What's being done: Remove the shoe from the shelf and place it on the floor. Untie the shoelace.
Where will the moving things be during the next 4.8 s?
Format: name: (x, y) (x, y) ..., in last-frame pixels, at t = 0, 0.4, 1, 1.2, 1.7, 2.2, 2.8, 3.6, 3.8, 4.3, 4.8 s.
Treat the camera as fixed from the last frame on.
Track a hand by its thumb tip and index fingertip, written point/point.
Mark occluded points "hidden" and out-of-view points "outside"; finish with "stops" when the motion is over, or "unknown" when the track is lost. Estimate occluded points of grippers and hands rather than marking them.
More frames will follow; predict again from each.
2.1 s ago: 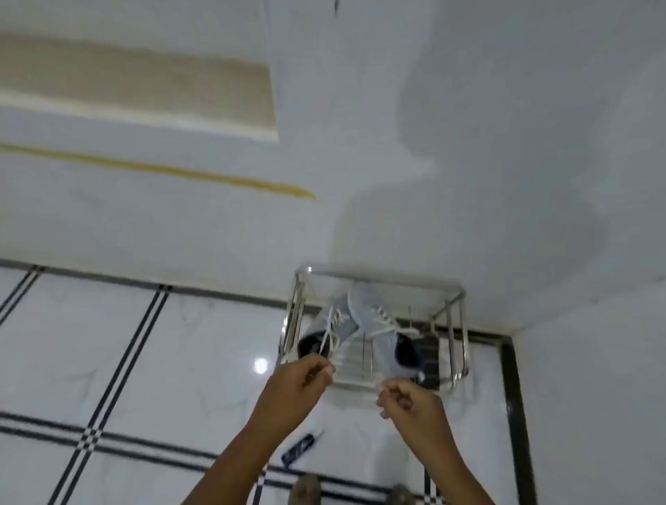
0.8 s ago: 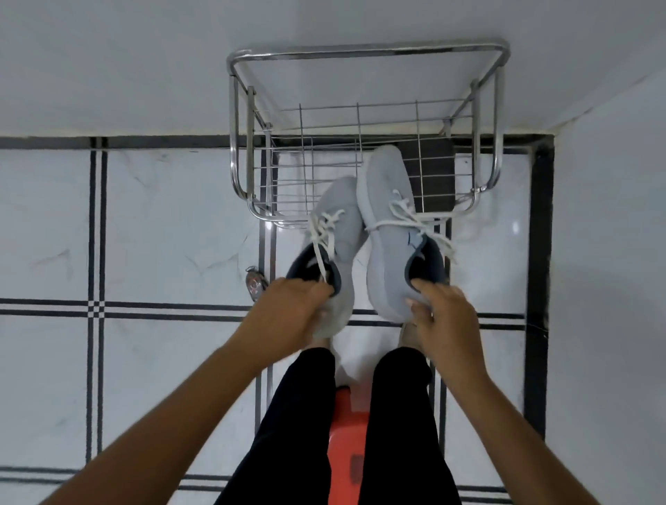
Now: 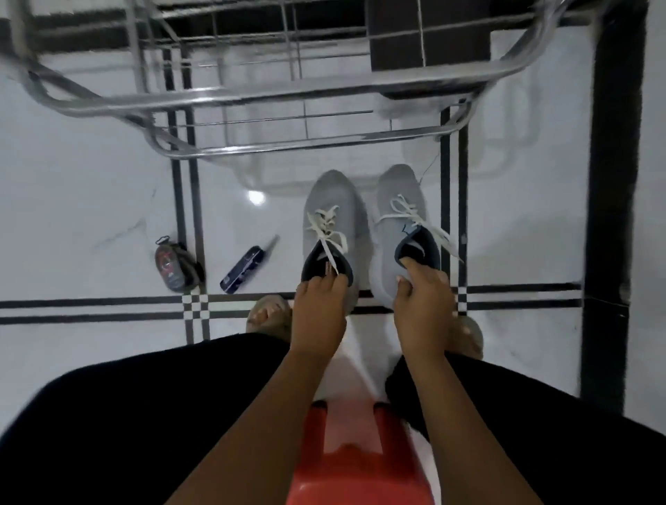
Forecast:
grey sneaker: (330, 234) (328, 203) (335, 287) (332, 308) (333, 303) (339, 307) (340, 318) (343, 324) (341, 327) (336, 332) (337, 326)
grey sneaker: (404, 234) (412, 190) (394, 263) (394, 277) stops
white shoelace: (327, 231) (329, 205) (338, 283) (334, 303) (335, 287) (336, 290) (341, 304) (342, 307) stops
left hand: (328, 316)/(341, 299) (343, 268)/(352, 254) (347, 339)/(350, 330) (341, 330)/(341, 329) (323, 312)/(324, 309) (334, 315)/(332, 308) (343, 320)/(340, 321) (336, 325)/(332, 320) (338, 317)/(329, 312) (273, 297)/(251, 295) (322, 326)/(322, 325)
right hand: (402, 284)/(403, 262) (395, 260)/(395, 241) (379, 330)/(375, 322) (388, 312)/(381, 313) (340, 296)/(338, 303) (385, 274)/(378, 280) (348, 322)/(346, 322) (360, 321)/(359, 325) (349, 327)/(348, 327) (389, 285)/(395, 279) (346, 333)/(349, 330)

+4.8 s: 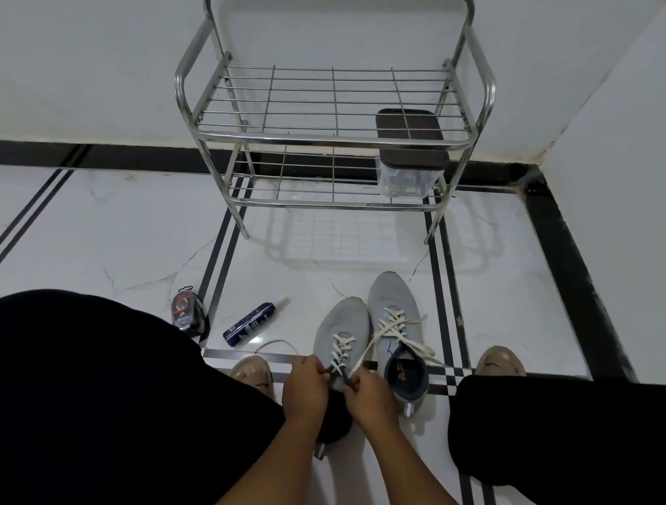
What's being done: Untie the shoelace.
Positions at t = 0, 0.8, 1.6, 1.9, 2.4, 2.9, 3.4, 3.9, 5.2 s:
white shoelace: (340, 354) (333, 344) (325, 343) (325, 344) (333, 353) (331, 349) (339, 350) (339, 352) (331, 357)
left hand: (322, 372)/(322, 372) (344, 365)/(344, 356) (341, 362)/(340, 357) (342, 364)/(340, 363) (304, 339)/(289, 350) (311, 373)/(316, 375) (314, 371)/(318, 375) (312, 369)/(316, 373) (300, 346)/(310, 350)
right hand: (347, 385)/(350, 384) (354, 379)/(350, 381) (352, 380)/(348, 377) (350, 381)/(344, 379) (353, 378)/(355, 374) (332, 373)/(325, 369) (326, 371)/(329, 375) (349, 348)/(352, 353) (355, 382)/(350, 382)

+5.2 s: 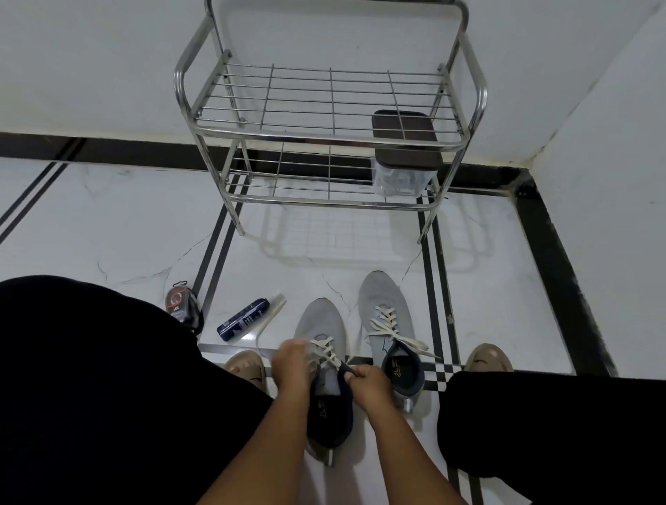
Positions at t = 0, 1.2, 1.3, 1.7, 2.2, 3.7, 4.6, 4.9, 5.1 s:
grey sneaker: (326, 375) (329, 376) (329, 375) (326, 381) (330, 384) stops
left hand: (294, 340)/(303, 345) (328, 372)/(302, 357) (322, 368)/(312, 366) (301, 373)/(308, 375) (308, 369)/(312, 373) (310, 348)/(302, 365) (330, 365)/(330, 367) (300, 342)/(304, 352) (329, 360)/(325, 359)
right hand: (348, 376)/(343, 377) (347, 383)/(350, 382) (346, 375)/(349, 367) (358, 341)/(356, 360) (368, 342)/(360, 344) (353, 376)/(349, 384) stops

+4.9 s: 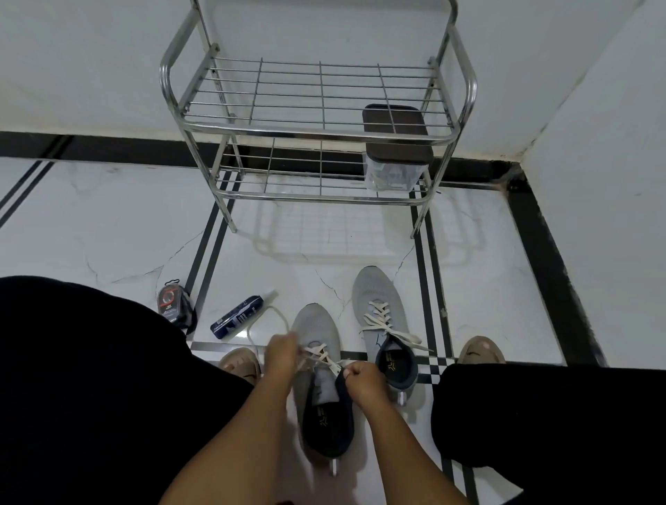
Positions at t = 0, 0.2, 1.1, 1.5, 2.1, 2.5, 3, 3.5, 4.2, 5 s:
white shoelace: (318, 356) (325, 358) (323, 358) (326, 360) (329, 360) (328, 360) (329, 360) (332, 360) (331, 360) (317, 356)
left hand: (294, 339)/(298, 348) (323, 355)/(319, 354) (311, 369)/(310, 372) (295, 374)/(296, 377) (301, 373)/(304, 375) (298, 373)/(299, 375) (317, 371)/(328, 359) (324, 364)/(326, 353) (328, 360)/(325, 356) (286, 337)/(292, 331)
right hand: (347, 370)/(343, 378) (347, 372)/(341, 380) (342, 357)/(332, 350) (346, 339)/(349, 357) (373, 321)/(366, 328) (361, 334)/(353, 336) (345, 377)/(344, 390) (344, 380)/(341, 382) (348, 385)/(344, 392) (350, 377)/(345, 381)

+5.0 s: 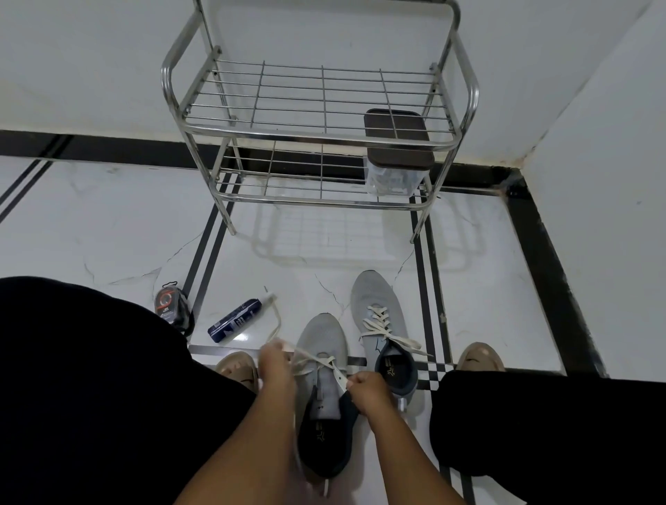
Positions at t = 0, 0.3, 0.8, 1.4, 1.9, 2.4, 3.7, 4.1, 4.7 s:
grey sneaker: (326, 396) (325, 397) (326, 398) (325, 402) (322, 413) (325, 411) (321, 412) (322, 409) (320, 406)
white shoelace: (315, 361) (330, 366) (316, 364) (314, 369) (311, 377) (327, 376) (326, 373) (325, 371) (312, 365)
left hand: (284, 341)/(290, 336) (330, 367)/(325, 361) (302, 346)/(265, 330) (309, 370)/(299, 374) (303, 379)/(292, 383) (300, 382)/(300, 383) (319, 384)/(318, 373) (324, 376)/(318, 374) (296, 362)/(298, 363)
right hand: (349, 383)/(343, 386) (348, 384)/(342, 389) (348, 386)/(343, 393) (330, 382)/(321, 362) (325, 376)/(326, 378) (361, 332)/(363, 335) (330, 406)/(334, 408) (341, 392)/(335, 398) (338, 387)/(333, 394)

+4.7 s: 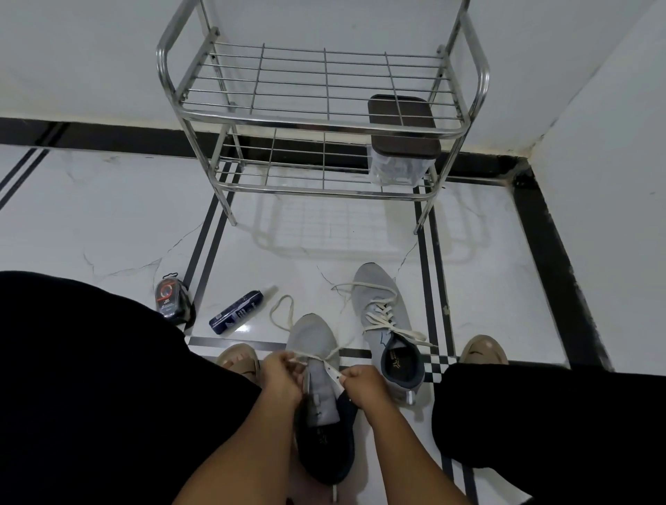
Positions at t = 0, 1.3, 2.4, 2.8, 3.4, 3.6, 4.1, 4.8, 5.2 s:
grey sneaker: (323, 398) (327, 397) (325, 404) (325, 401) (328, 403) (330, 402) (327, 402) (326, 403) (335, 391)
white shoelace: (314, 357) (321, 353) (312, 362) (320, 360) (319, 364) (319, 363) (320, 365) (323, 365) (302, 347)
left hand: (298, 354)/(300, 356) (310, 353)/(312, 353) (311, 339)/(306, 339) (313, 352)/(312, 349) (314, 361)/(311, 363) (313, 362)/(312, 364) (317, 362)/(316, 364) (316, 364)/(318, 364) (285, 349)/(286, 354)
right hand: (341, 380)/(336, 386) (348, 379)/(341, 379) (345, 386)/(342, 397) (347, 376)/(336, 363) (331, 375)/(327, 356) (335, 358)/(333, 354) (336, 357)/(332, 357) (333, 367)/(335, 355) (358, 361)/(352, 350)

